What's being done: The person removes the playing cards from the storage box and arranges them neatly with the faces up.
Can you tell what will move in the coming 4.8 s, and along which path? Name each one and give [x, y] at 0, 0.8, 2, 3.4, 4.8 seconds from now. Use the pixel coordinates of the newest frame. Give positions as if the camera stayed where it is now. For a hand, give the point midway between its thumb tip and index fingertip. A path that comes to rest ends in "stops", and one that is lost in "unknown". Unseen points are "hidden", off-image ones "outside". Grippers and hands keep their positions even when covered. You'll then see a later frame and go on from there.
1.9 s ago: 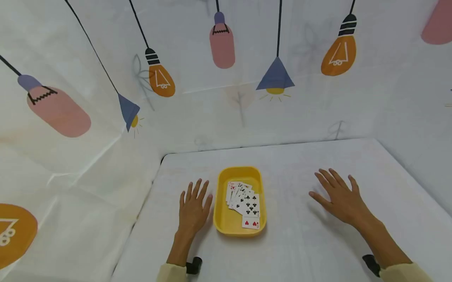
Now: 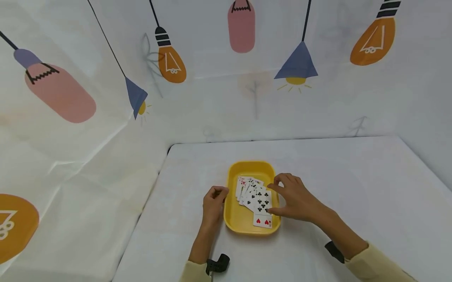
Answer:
seven of clubs playing card: [263, 201] [262, 200] [257, 195] [273, 179] [290, 176]
right hand: [270, 203] [265, 204] [259, 201] [274, 182] [293, 179]

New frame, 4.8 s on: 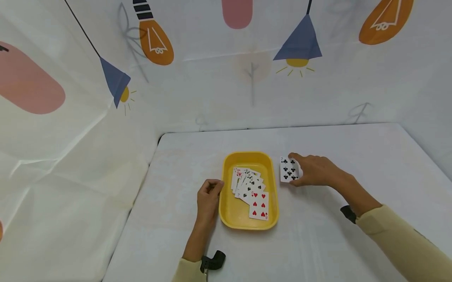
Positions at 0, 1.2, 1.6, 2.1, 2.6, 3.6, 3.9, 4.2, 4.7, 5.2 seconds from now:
seven of clubs playing card: [290, 169] [285, 170] [284, 170] [280, 170] stops
right hand: [293, 172] [289, 175] [288, 173] [285, 174] [272, 186] [257, 206] [260, 212] [261, 214] [261, 212] [258, 203]

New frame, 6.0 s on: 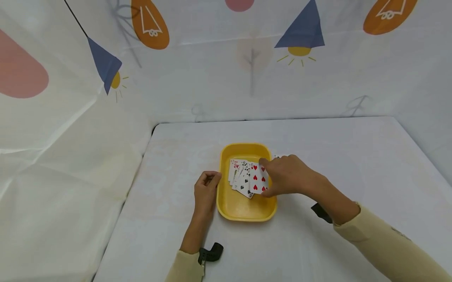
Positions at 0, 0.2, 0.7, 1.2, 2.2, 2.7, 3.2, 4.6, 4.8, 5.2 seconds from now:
six of hearts playing card: [259, 179] [262, 175] [279, 167] [292, 161] [297, 162] [299, 163] [299, 162] [295, 161] stops
right hand: [265, 184] [267, 181] [285, 173] [297, 166] [302, 164] [303, 166] [305, 165] [255, 175] [250, 179] [249, 187]

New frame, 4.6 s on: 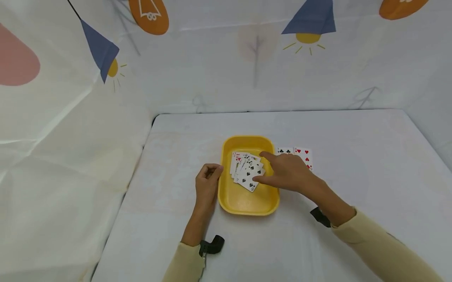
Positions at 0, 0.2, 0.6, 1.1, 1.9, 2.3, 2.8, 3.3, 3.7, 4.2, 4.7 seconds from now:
six of spades playing card: [251, 178] [251, 178] [250, 176] [249, 175] [252, 173] [252, 173] [254, 171] [259, 168] [263, 164] [270, 162] [283, 160]
right hand: [258, 170] [253, 174] [252, 182] [253, 186] [253, 180] [254, 179] [255, 176] [260, 173] [263, 167] [271, 166] [283, 164]

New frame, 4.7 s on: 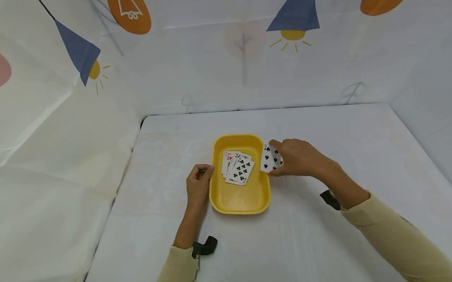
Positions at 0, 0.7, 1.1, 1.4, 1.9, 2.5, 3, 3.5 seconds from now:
six of spades playing card: [272, 158] [287, 155] [296, 154] [302, 155] [308, 154] [310, 155] [311, 155] [305, 156]
right hand: [272, 162] [288, 158] [299, 158] [304, 157] [310, 157] [312, 158] [313, 157] [291, 154]

